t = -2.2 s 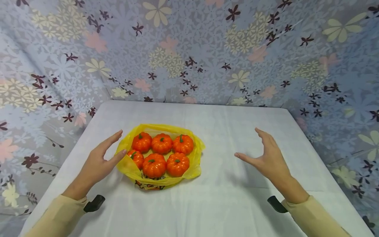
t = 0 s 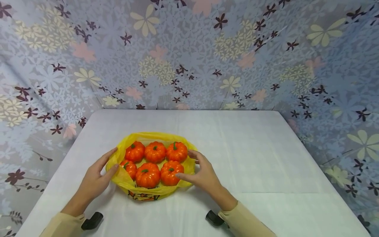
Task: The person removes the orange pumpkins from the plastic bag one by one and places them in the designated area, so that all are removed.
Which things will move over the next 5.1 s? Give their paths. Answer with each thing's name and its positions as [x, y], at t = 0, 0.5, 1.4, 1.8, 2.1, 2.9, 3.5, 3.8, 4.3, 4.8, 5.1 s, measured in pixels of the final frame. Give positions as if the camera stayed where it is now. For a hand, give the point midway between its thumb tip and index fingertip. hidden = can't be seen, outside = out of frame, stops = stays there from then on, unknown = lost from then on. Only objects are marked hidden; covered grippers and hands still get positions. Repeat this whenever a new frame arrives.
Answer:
small orange pumpkin: [172, 173] [172, 173] [172, 171] [172, 171] [172, 170] [188, 153] [214, 145] [228, 144] [253, 147] [266, 149] [263, 150]
right hand: [187, 162] [180, 168] [176, 170] [176, 170] [176, 169] [192, 153] [219, 145] [233, 144] [259, 147] [272, 148] [270, 149]

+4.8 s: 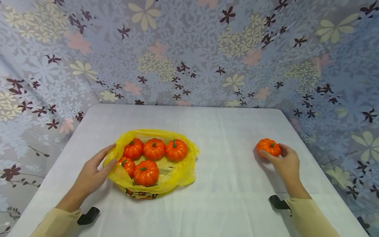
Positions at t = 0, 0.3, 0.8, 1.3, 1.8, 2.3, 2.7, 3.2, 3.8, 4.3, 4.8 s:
right hand: [275, 147] [272, 148] [273, 146] [270, 139] [259, 136] [248, 136] [235, 135] [225, 135] [209, 140] [194, 144] [186, 148]

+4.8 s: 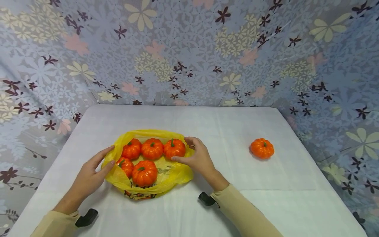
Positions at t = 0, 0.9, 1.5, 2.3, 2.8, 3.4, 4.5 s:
small orange pumpkin: [174, 149] [174, 149] [176, 146] [199, 135] [221, 136] [235, 144] [239, 147]
right hand: [184, 147] [179, 149] [181, 146] [204, 135] [226, 136] [241, 143] [245, 146]

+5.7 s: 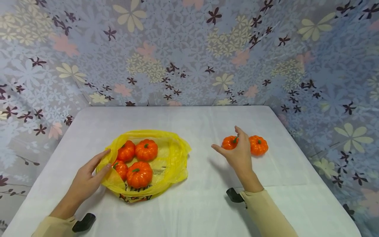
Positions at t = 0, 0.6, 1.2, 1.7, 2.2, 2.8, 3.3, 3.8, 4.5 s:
small orange pumpkin: [140, 175] [140, 175] [140, 175] [140, 175] [140, 175] [140, 175] [141, 177] [140, 177] [151, 161]
right hand: [229, 135] [213, 140] [186, 148] [168, 156] [154, 165] [149, 172] [147, 175] [146, 175] [157, 161]

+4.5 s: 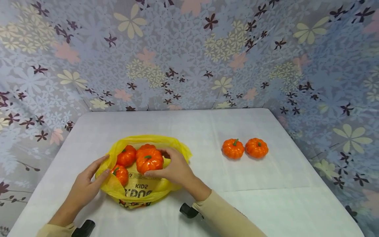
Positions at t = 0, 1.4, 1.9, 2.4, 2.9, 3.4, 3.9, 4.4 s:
small orange pumpkin: [150, 161] [195, 143] [205, 144] [206, 148] stops
right hand: [156, 161] [201, 143] [210, 145] [211, 149] [212, 145] [206, 137] [187, 140] [169, 148]

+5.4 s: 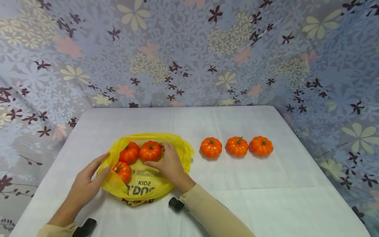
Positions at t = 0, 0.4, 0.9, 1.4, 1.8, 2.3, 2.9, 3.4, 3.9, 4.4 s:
small orange pumpkin: [150, 151] [150, 152] [150, 154] [151, 154] [154, 153] [176, 148] [205, 150] [231, 156] [263, 166] [274, 172]
right hand: [158, 153] [159, 153] [158, 155] [159, 154] [162, 154] [185, 150] [212, 152] [239, 158] [270, 167] [282, 173]

